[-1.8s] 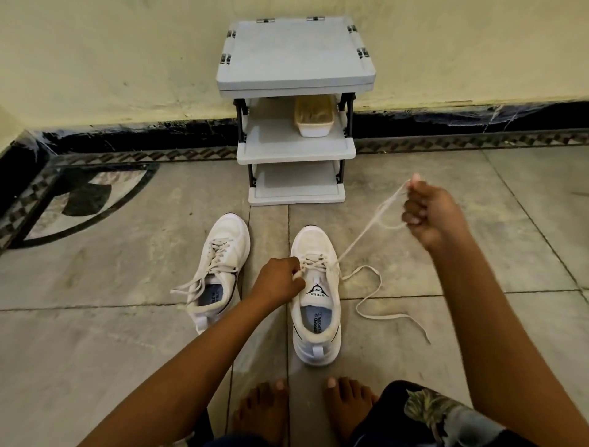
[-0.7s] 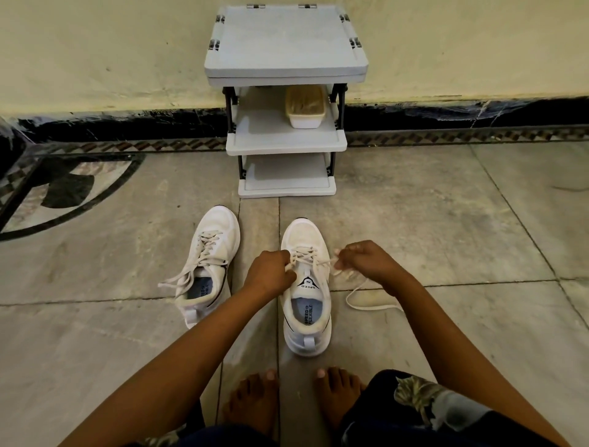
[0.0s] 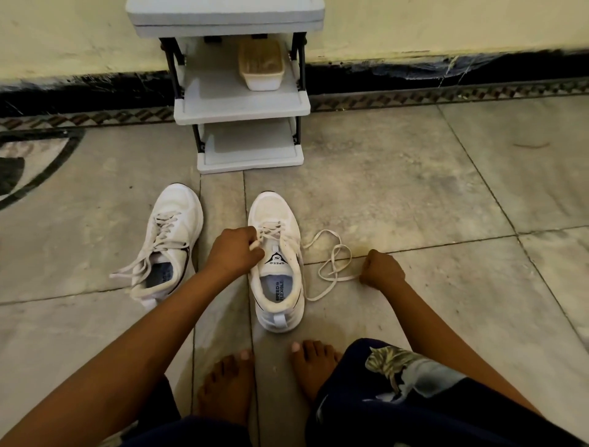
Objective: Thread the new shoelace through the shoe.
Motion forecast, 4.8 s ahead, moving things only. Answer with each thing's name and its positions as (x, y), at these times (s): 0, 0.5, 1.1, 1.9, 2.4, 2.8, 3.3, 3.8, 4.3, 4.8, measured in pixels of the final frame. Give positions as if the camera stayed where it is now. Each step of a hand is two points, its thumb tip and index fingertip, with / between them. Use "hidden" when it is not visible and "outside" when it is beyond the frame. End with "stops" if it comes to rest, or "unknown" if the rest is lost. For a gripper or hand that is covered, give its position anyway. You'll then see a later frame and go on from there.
white shoelace: (329, 265) (336, 231) (308, 213) (314, 215) (322, 220) (300, 234) (281, 233) (274, 238) (272, 238) (269, 235)
left hand: (259, 247)/(253, 248) (259, 247)/(253, 247) (274, 237)/(255, 240) (306, 184)/(317, 195) (318, 249)/(334, 250) (274, 251)/(263, 238) (249, 252)/(257, 242) stops
right hand: (367, 272)/(368, 266) (428, 201)/(430, 198) (370, 188)/(374, 185) (364, 187)/(355, 189) (350, 169)/(344, 159) (297, 194)/(293, 192) (271, 235)/(270, 231) (265, 238)/(264, 235) stops

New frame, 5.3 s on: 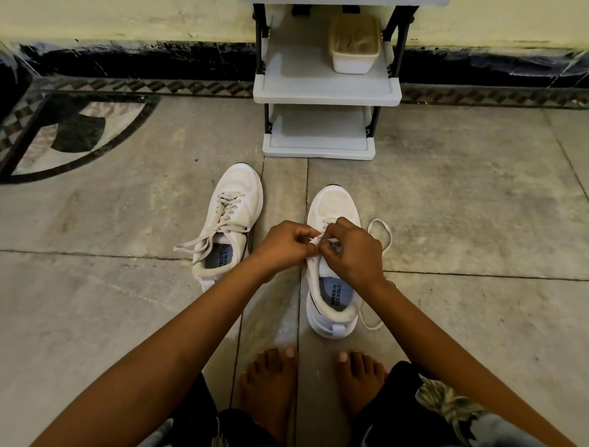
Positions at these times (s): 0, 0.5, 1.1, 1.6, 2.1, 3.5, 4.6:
white shoelace: (328, 232) (329, 228) (338, 230) (310, 225) (329, 231) (364, 277) (366, 288)
left hand: (318, 248)/(326, 236) (317, 232)/(318, 233) (319, 208)/(311, 224) (254, 146)/(258, 158) (309, 223)/(309, 236) (347, 237)/(346, 236) (343, 241)/(345, 241)
right hand: (322, 237)/(326, 239) (325, 244)/(327, 232) (329, 259)/(342, 218) (327, 261)/(345, 221) (327, 260)/(346, 223) (356, 251)/(352, 254) (363, 242)/(351, 243)

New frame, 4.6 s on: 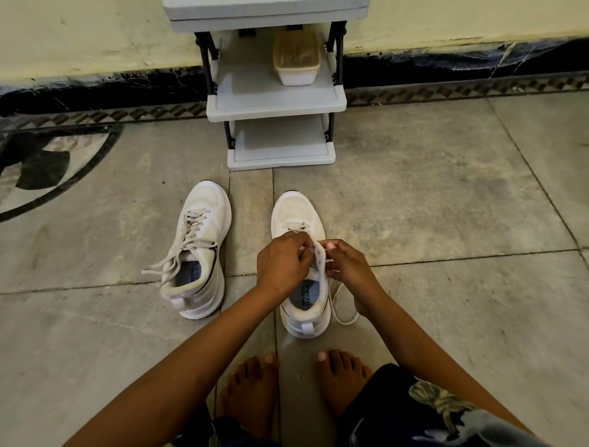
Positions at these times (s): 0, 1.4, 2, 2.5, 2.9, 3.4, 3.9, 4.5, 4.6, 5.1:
white shoelace: (333, 286) (327, 246) (323, 241) (322, 254) (327, 252) (333, 269) (334, 272) (327, 218) stops
left hand: (306, 243)/(309, 243) (292, 260)/(272, 250) (280, 253)/(271, 259) (282, 251)/(274, 256) (283, 251)/(276, 254) (281, 249)/(273, 251) (286, 254)/(276, 257) (327, 214)/(330, 195) (339, 214)/(345, 208) (267, 215)/(276, 221)
right hand: (325, 242)/(313, 244) (362, 205)/(357, 209) (363, 181)/(362, 188) (313, 245)/(327, 258) (318, 248)/(327, 258) (342, 272)/(343, 286) (333, 247)/(333, 252) (349, 140)/(332, 135) (346, 139)/(330, 136) (385, 179)/(381, 182)

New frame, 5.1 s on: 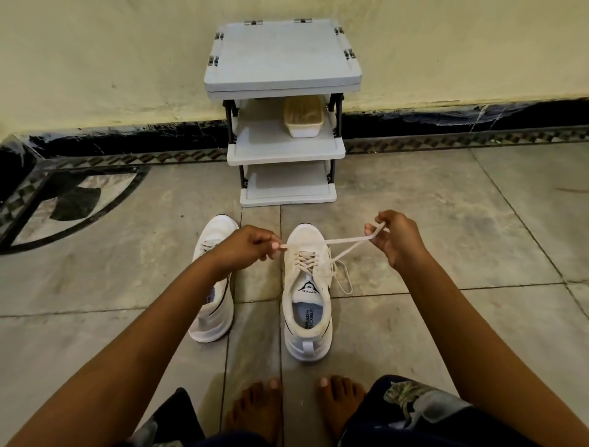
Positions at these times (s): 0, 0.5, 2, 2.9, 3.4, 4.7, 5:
white shoelace: (331, 247) (304, 256) (301, 261) (300, 264) (284, 264) (328, 271) (328, 271)
left hand: (277, 243)/(284, 249) (302, 249)/(302, 244) (284, 271)/(290, 273) (289, 258)/(287, 275) (243, 218)/(251, 225) (320, 270)/(318, 270) (319, 272)/(320, 273)
right hand: (379, 214)/(375, 217) (305, 255)/(299, 256) (298, 269)/(296, 270) (296, 289)/(313, 256) (296, 289)/(314, 256) (325, 284)/(322, 283) (325, 282)/(323, 280)

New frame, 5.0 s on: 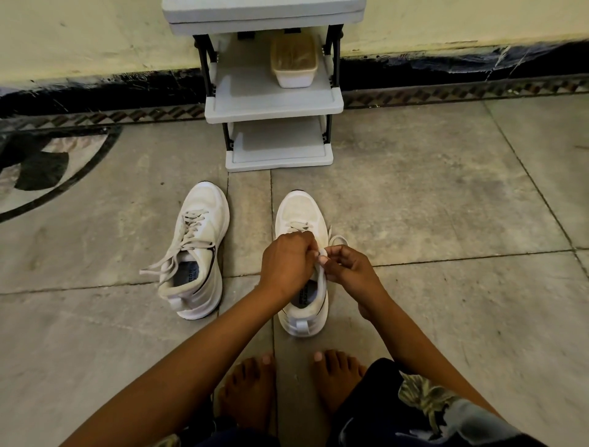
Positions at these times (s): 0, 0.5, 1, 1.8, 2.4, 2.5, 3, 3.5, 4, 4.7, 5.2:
white shoelace: (322, 243) (324, 244) (321, 243) (310, 244) (328, 250) (330, 250) (326, 259) (322, 258) (320, 241) (295, 238) (293, 240)
left hand: (313, 245)/(314, 246) (311, 246)/(313, 237) (297, 258)/(304, 236) (291, 268)/(275, 245) (293, 263)/(287, 247) (288, 262)/(284, 248) (296, 261)/(281, 252) (296, 262)/(282, 251) (290, 252)/(284, 254) (276, 253)/(280, 252) (278, 253)/(282, 252)
right hand: (319, 256)/(317, 253) (329, 259)/(318, 247) (321, 250)/(321, 251) (315, 251)/(324, 254) (343, 205)/(347, 227) (347, 222)/(351, 241) (349, 248)/(349, 245) (329, 231)/(337, 231) (346, 204)/(348, 200) (292, 248)/(288, 247) (289, 253)/(284, 250)

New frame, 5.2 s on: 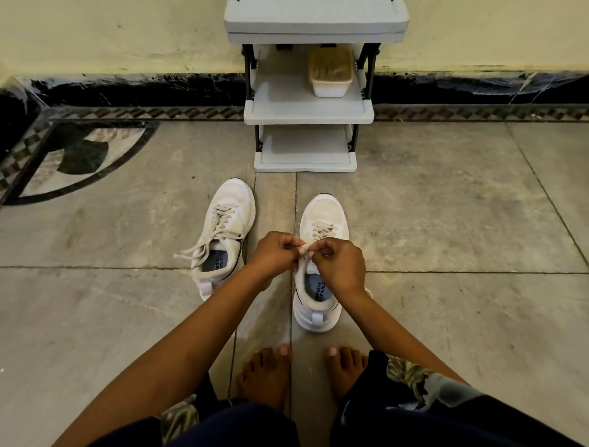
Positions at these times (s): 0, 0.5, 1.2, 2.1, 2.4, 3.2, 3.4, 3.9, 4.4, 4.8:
left hand: (303, 250)/(307, 249) (298, 248)/(307, 248) (297, 252)/(308, 249) (309, 254)/(311, 248) (314, 260)/(311, 248) (301, 254)/(305, 249) (303, 254)/(307, 250) (302, 255)/(308, 251) (304, 254)/(310, 250) (307, 251)/(314, 245)
right hand: (314, 250)/(310, 247) (311, 250)/(313, 248) (310, 256)/(312, 256) (316, 254)/(333, 238) (313, 260)/(324, 241) (314, 248)/(315, 250) (315, 243)/(320, 243) (312, 253)/(320, 251) (318, 250)/(321, 251) (317, 251)/(315, 253)

